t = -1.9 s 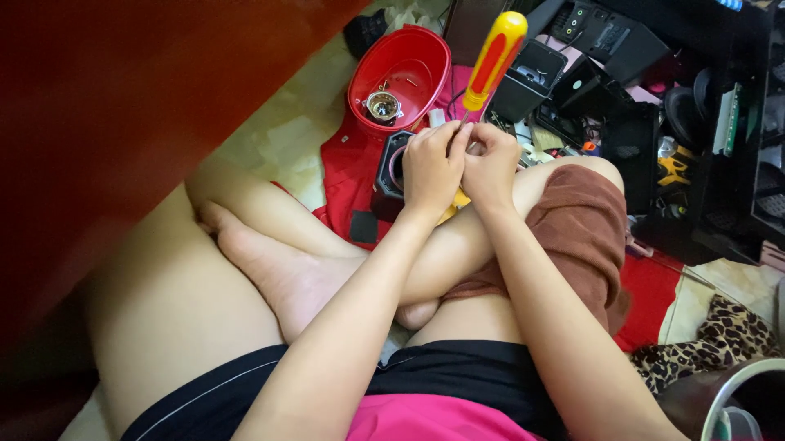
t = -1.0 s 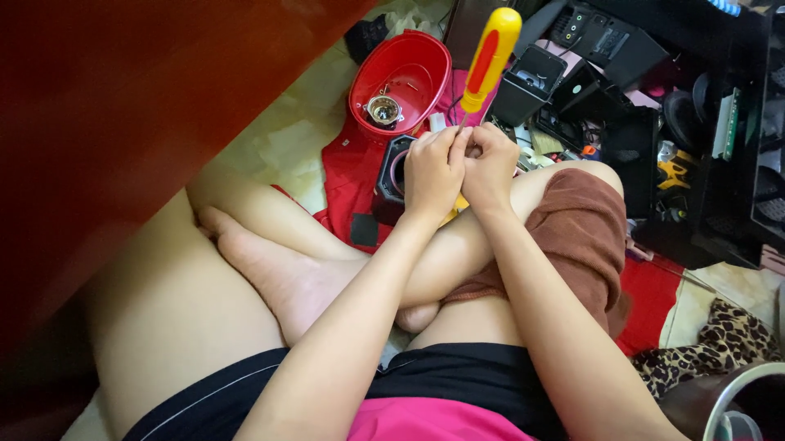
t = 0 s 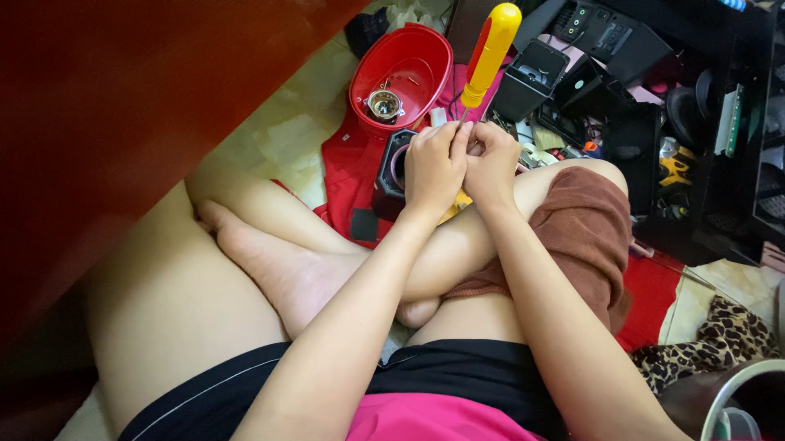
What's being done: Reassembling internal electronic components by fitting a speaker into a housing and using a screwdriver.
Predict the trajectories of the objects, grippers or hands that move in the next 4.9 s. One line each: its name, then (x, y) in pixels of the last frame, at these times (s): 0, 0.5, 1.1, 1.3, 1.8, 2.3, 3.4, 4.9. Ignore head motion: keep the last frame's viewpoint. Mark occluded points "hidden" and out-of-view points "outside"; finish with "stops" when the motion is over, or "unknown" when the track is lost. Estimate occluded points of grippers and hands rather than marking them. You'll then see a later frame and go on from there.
yellow and red screwdriver: (485, 71) (488, 75) (493, 77) (496, 77) (490, 80) (498, 80) (489, 66) (494, 87)

